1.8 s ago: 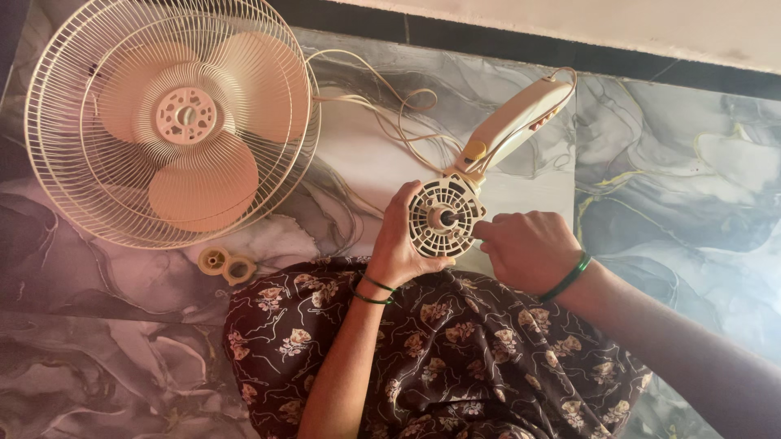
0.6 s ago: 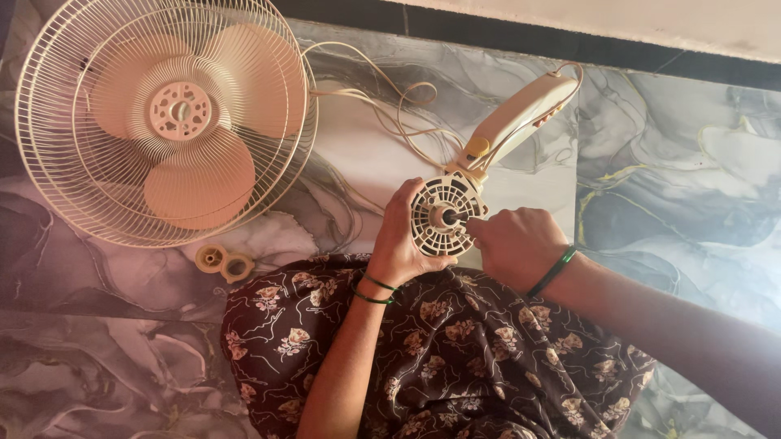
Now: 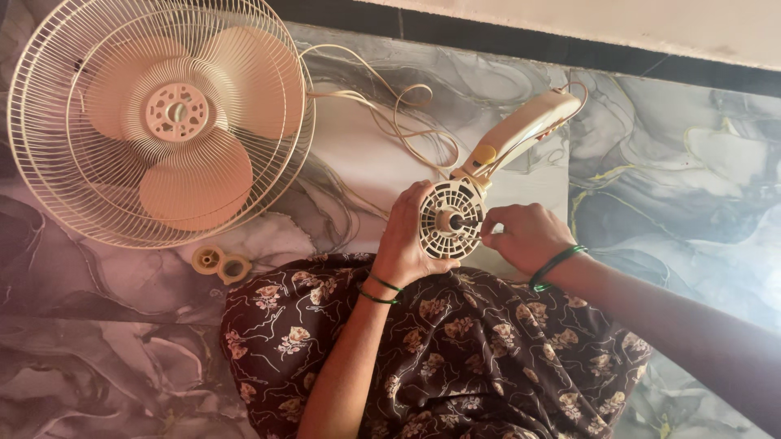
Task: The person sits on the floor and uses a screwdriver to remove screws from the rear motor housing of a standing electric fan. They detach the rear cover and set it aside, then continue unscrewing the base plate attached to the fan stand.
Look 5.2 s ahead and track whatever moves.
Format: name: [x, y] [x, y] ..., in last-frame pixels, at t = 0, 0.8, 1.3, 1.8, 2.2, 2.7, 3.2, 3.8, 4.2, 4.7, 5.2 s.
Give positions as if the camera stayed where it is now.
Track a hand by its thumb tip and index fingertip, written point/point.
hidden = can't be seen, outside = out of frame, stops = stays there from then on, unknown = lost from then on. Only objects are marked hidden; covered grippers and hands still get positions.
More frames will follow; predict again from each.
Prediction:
cream fan motor housing with stand: [451, 217] [445, 213] [447, 208] [453, 208] [446, 212] [440, 211] [438, 214] [443, 203] [441, 206] [442, 208] [421, 217]
green-handled screwdriver: [484, 229] [492, 242] [525, 209] [507, 203] [495, 206] [493, 204] [493, 206] [500, 202] [499, 205] [498, 206] [484, 216]
left hand: [456, 265]/[429, 185] [455, 258]/[415, 180] [459, 257]/[414, 175] [472, 256]/[429, 174] [508, 269]/[480, 198] outside/[662, 365] outside/[662, 385] [379, 202]/[381, 207] [380, 202]/[388, 211] [392, 202]/[390, 211] [416, 211]/[366, 193]
right hand: [484, 237]/[483, 234] [491, 237]/[486, 241] [527, 221]/[516, 201] [490, 204]/[485, 184] [478, 209]/[476, 179] [474, 209]/[473, 178] [474, 211]/[473, 180] [483, 202]/[483, 174] [481, 204]/[480, 175] [482, 206]/[480, 178] [465, 223]/[467, 191]

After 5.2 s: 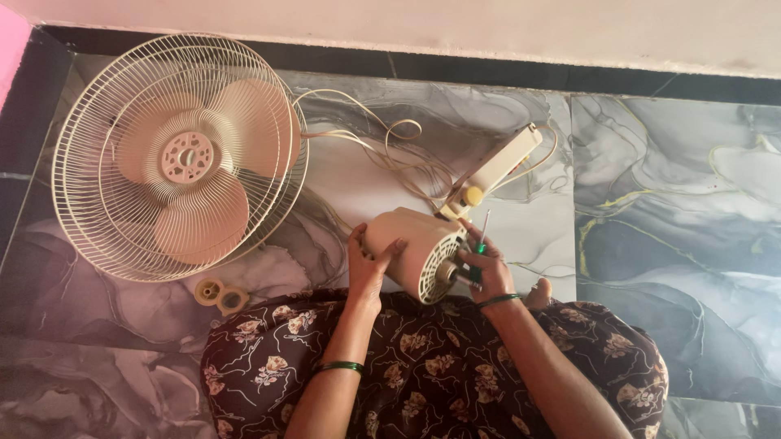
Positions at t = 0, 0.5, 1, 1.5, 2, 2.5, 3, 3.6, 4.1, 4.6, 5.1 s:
cream fan motor housing with stand: [415, 249] [408, 248] [405, 249] [404, 245] [404, 235] [412, 235] [435, 242] [440, 246] [437, 244] [436, 242] [433, 234]
green-handled screwdriver: [481, 246] [471, 249] [469, 250] [466, 253] [463, 257] [462, 255] [465, 256] hidden hidden hidden [457, 276]
left hand: [402, 244]/[365, 226] [398, 241]/[356, 221] [385, 245]/[362, 254] [406, 250]/[354, 230] [418, 258]/[356, 209] [431, 268]/[369, 206] [447, 283]/[400, 221] [452, 288]/[409, 227] [451, 284]/[405, 226] [453, 284]/[403, 222] [452, 277]/[394, 211]
right hand: [461, 254]/[464, 221] [452, 258]/[452, 224] [447, 260]/[453, 221] [453, 255]/[453, 232] [452, 257]/[452, 231] [452, 256]/[453, 226] [455, 256]/[456, 230] [465, 239]/[446, 231] [453, 247]/[447, 234] [449, 252]/[446, 233] [452, 273]/[444, 258]

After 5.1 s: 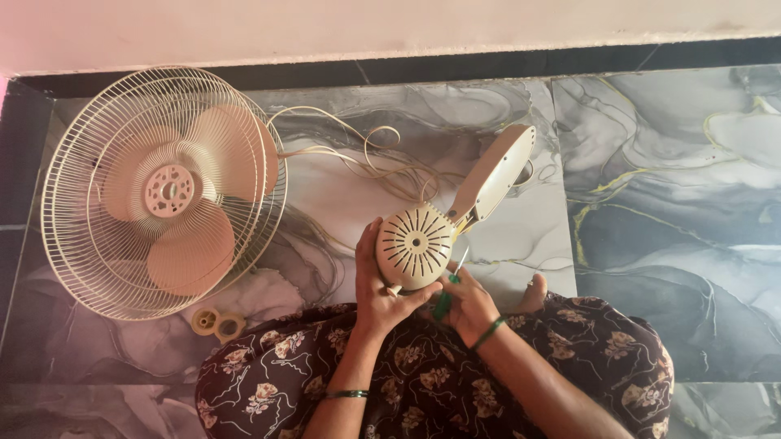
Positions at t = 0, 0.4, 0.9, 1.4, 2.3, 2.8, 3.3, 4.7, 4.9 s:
cream fan motor housing with stand: [416, 244] [426, 247] [428, 252] [421, 248] [404, 245] [402, 243] [394, 240] [373, 255] [374, 256]
green-handled screwdriver: [453, 280] [487, 263] [481, 268] [473, 269] [458, 264] [457, 263] [448, 265] [479, 248] [493, 244]
left hand: [440, 287]/[374, 225] [445, 283]/[386, 228] [443, 294]/[408, 240] [420, 287]/[402, 234] [409, 286]/[371, 227] [403, 284]/[367, 227] [404, 285]/[394, 235] [358, 258]/[332, 216] [360, 257]/[335, 214]
right hand: [446, 279]/[439, 262] [477, 262]/[466, 240] [472, 266]/[463, 246] [463, 266]/[454, 245] [450, 263]/[440, 237] [450, 263]/[440, 237] [441, 266]/[430, 240] [469, 245]/[458, 226] [494, 236]/[487, 221]

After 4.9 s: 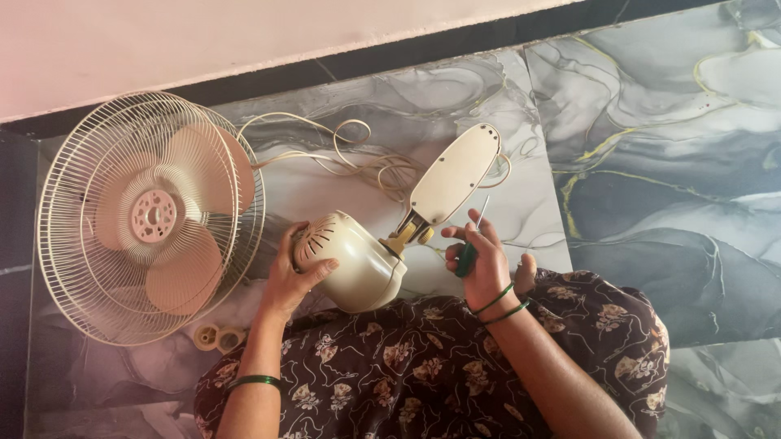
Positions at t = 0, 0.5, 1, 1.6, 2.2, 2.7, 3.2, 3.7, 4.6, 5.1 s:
cream fan motor housing with stand: [351, 261] [352, 261] [341, 257] [316, 261] [314, 252] [315, 251] [316, 252] [317, 251] [321, 251] [324, 251]
green-handled screwdriver: [473, 234] [467, 224] [479, 212] [454, 225] [432, 248] [423, 249] [420, 251] [419, 234] [412, 235] [431, 229]
left hand: [334, 265]/[310, 223] [362, 255]/[313, 214] [447, 239]/[401, 189] [419, 259]/[397, 213] [417, 260]/[393, 218] [420, 258]/[395, 215] [420, 258]/[396, 218] [419, 257]/[397, 222] [419, 256]/[397, 220] [416, 248]/[400, 215]
right hand: [472, 227]/[467, 211] [464, 237]/[466, 205] [478, 220]/[476, 210] [460, 230]/[450, 218] [433, 253]/[430, 240] [423, 252]/[416, 241] [419, 255]/[413, 242] [418, 237]/[417, 228] [425, 254]/[420, 252] [426, 232]/[427, 235]

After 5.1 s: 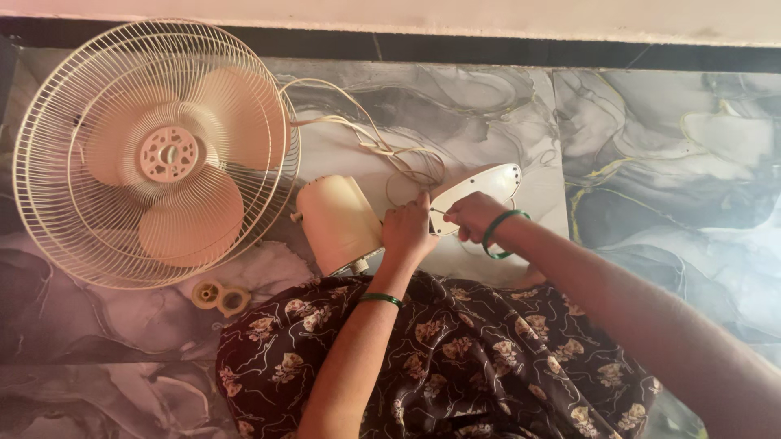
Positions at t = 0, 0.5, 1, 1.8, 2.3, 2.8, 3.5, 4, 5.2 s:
right hand: [447, 217]/[443, 220] [461, 225]/[456, 220] [461, 224]/[451, 202] [468, 219]/[462, 214] [470, 219]/[459, 213] [467, 230]/[457, 213] [467, 222]/[457, 210] [474, 223]/[458, 213] [463, 227]/[458, 210]

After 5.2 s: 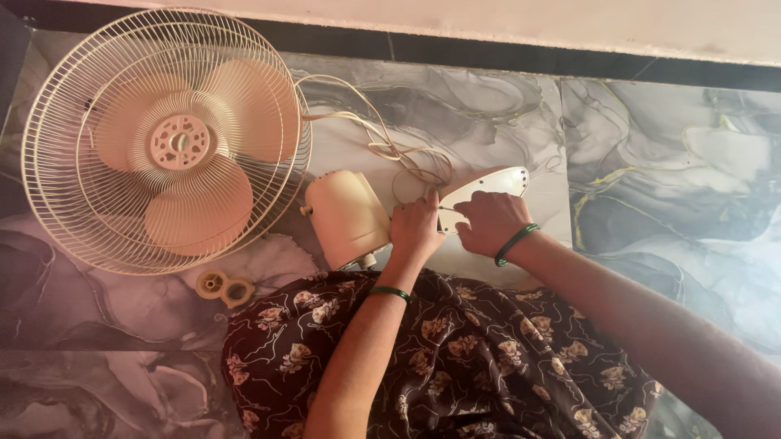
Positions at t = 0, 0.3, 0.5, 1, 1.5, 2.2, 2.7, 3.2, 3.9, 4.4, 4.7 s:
left hand: [437, 229]/[431, 188] [440, 231]/[431, 188] [440, 227]/[432, 188] [439, 229]/[433, 188] [438, 227]/[432, 187] [440, 225]/[433, 192] [442, 228]/[433, 190] [440, 228]/[433, 189] [439, 228]/[434, 191] [451, 214]/[455, 190] [450, 204]/[450, 195]
right hand: [467, 228]/[462, 212] [469, 218]/[464, 207] [475, 216]/[466, 212] [471, 228]/[471, 220] [473, 221]/[464, 208] [463, 219]/[462, 205] [473, 214]/[457, 202] [475, 220]/[468, 209] [470, 222]/[469, 211] stops

